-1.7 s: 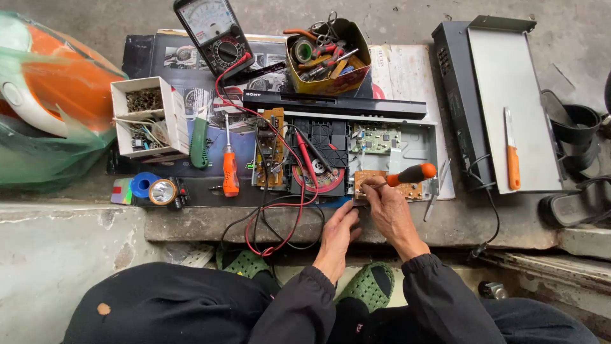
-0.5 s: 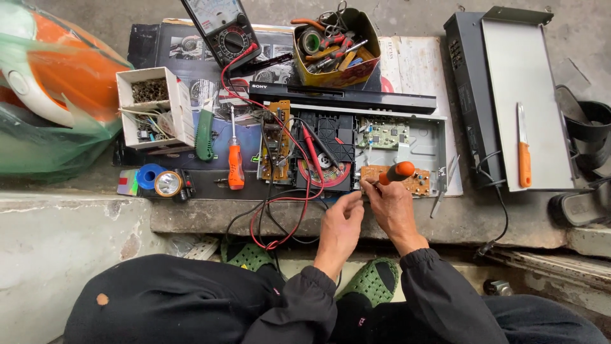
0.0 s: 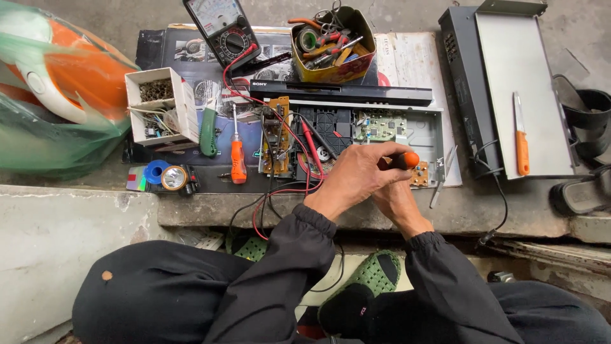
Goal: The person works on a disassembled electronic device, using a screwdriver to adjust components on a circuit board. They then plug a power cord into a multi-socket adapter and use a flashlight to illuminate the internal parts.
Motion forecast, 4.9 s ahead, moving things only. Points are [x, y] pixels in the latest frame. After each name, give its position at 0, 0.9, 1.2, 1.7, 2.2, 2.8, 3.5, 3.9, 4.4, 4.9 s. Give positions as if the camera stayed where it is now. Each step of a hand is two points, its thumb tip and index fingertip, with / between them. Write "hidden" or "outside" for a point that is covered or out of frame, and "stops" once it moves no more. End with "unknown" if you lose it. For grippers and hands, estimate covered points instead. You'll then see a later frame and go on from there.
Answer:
orange and black screwdriver: [397, 161] [384, 174] [381, 174] [382, 167] [392, 169] [390, 166] [390, 168] [388, 168] [394, 164] [395, 167]
left hand: [410, 176]/[413, 151] [359, 183]/[363, 183] [355, 196]/[355, 185] [367, 198]/[360, 183] stops
right hand: [382, 177]/[376, 169] [395, 180]/[392, 166] [383, 169]/[394, 164] [380, 171]/[383, 149] [393, 160]/[408, 152] [400, 164]/[398, 151] [388, 176]/[393, 152] [390, 174]/[389, 154] [391, 168]/[399, 159] [389, 169]/[402, 161]

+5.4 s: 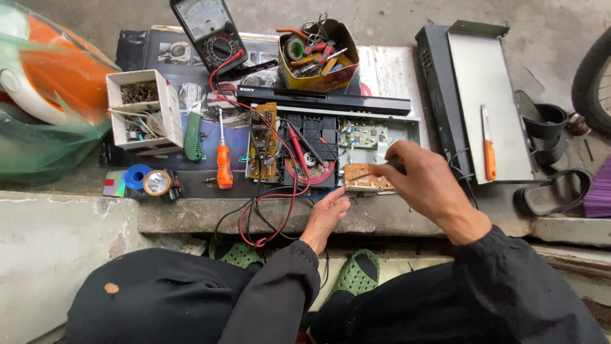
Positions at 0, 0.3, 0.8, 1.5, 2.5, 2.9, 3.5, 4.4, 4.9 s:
orange and black screwdriver: [386, 167] [449, 168] [453, 170] [437, 164] [426, 161] [424, 160] [428, 159] [497, 131] [492, 132]
left hand: [348, 207]/[343, 189] [351, 205]/[343, 190] [353, 205]/[345, 189] [354, 204]/[344, 189] [352, 204]/[344, 190] [353, 205]/[344, 191] [357, 212]/[344, 193] [390, 172]/[390, 166] [391, 171]/[390, 169]
right hand: [379, 168]/[390, 158] [459, 167]/[464, 158] [463, 172]/[469, 163] [441, 166]/[446, 155] [428, 164]/[427, 156] [426, 166]/[428, 160] [427, 164]/[427, 155] [496, 134]/[508, 135] [492, 134]/[505, 134]

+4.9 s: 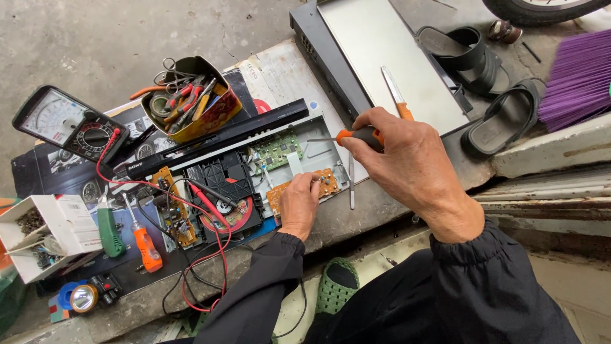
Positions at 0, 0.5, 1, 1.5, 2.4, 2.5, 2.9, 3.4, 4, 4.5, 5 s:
left hand: [319, 182]/[317, 179] [319, 197]/[321, 182] [332, 222]/[331, 219] [335, 224]/[333, 212] [334, 233]/[329, 223] [334, 230]/[328, 223] [330, 229]/[324, 218] [342, 228]/[337, 220] [348, 224]/[346, 222] [349, 225]/[346, 218] [344, 227]/[342, 224]

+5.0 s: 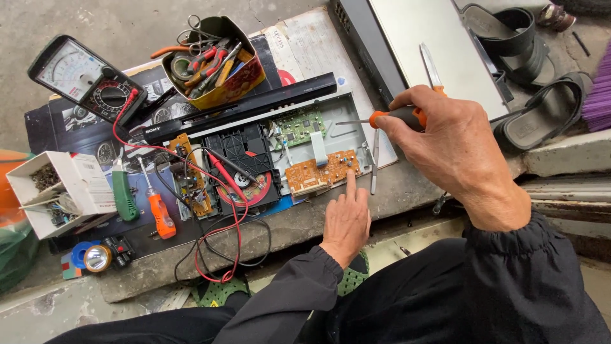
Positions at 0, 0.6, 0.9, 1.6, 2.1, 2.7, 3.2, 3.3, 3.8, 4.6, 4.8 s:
orange and black screwdriver: [377, 119] [377, 121] [376, 121] [432, 127] [398, 171] [406, 168] stops
red and black multimeter test leads: [229, 197] [229, 197] [229, 197] [229, 197] [229, 197] [229, 197] [166, 226] [136, 233] [186, 207] outside outside
black power cord with plug: [200, 241] [200, 241] [200, 241] [200, 241] [200, 241] [200, 241] [241, 258] [236, 258] [265, 235] [160, 284] [166, 297]
left hand: [362, 210]/[361, 206] [364, 214]/[360, 205] [362, 213]/[356, 200] [317, 216]/[329, 232] [246, 242]/[254, 256] [252, 237]/[195, 228] [156, 249]/[162, 235] [115, 265]/[118, 246] [186, 227]/[189, 212] outside outside
right hand: [377, 120]/[393, 115] [376, 121]/[394, 116] [375, 122]/[394, 118] [431, 152]/[434, 149] [398, 188]/[413, 177] [320, 222]/[320, 184] [221, 227]/[222, 245] [208, 227]/[207, 243] [202, 229]/[210, 222] [203, 263]/[198, 253] [187, 316]/[184, 307]

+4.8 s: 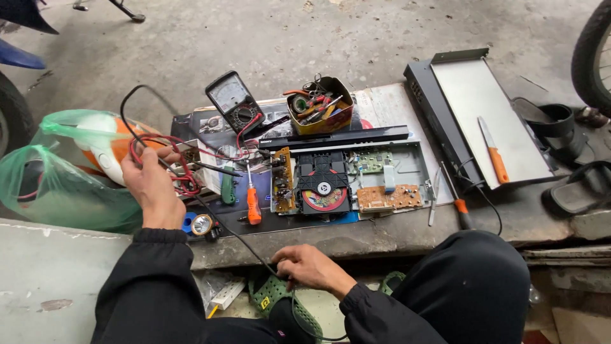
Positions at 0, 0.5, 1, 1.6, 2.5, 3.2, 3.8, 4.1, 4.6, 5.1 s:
red and black multimeter test leads: [175, 158] [166, 157] [194, 188] stops
black power cord with plug: [256, 256] [281, 259] [278, 252] [283, 249] [299, 244] [293, 274] [303, 289] [305, 292] [314, 285] [297, 290]
left hand: [151, 151]/[150, 147] [138, 168]/[141, 158] [255, 178]/[253, 170] [274, 181]/[269, 175] [246, 168]/[251, 163] [213, 264]/[220, 251] [278, 308]/[281, 304] [296, 335]/[302, 315] [308, 323]/[304, 338] [297, 340]/[296, 339]
right hand: [280, 265]/[271, 265] [318, 291]/[320, 303] [299, 276]/[297, 264] [292, 251]/[281, 257] [336, 223]/[320, 233] [314, 308]/[319, 296] [293, 334]/[295, 339] [274, 341]/outside [311, 316]/[312, 324] [285, 304]/[284, 318]

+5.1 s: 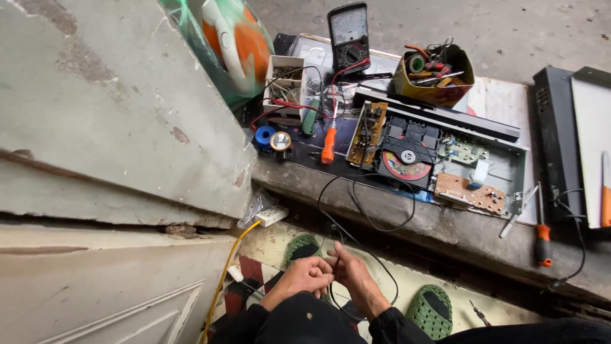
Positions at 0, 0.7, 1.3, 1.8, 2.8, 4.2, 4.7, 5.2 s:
black power cord with plug: [348, 237] [326, 220] [315, 221] [326, 229] [341, 243] [327, 229] [337, 220] [356, 229]
white power strip with yellow cable: [272, 215] [270, 215] [290, 224] [298, 227] [297, 241] [302, 232] [320, 233] [335, 238]
left hand: [332, 280]/[330, 278] [264, 215]/[264, 220] [283, 246]/[271, 227] [292, 247]/[279, 226] [290, 262]/[277, 243] [297, 251]/[283, 237] [280, 233]/[279, 231] [327, 245]/[324, 241]
right hand: [336, 243]/[328, 256] [317, 233]/[317, 229] [295, 241]/[296, 238] [303, 248]/[304, 244] [301, 252]/[310, 263] [308, 245]/[307, 243] [331, 234]/[330, 231] [363, 243]/[361, 245]

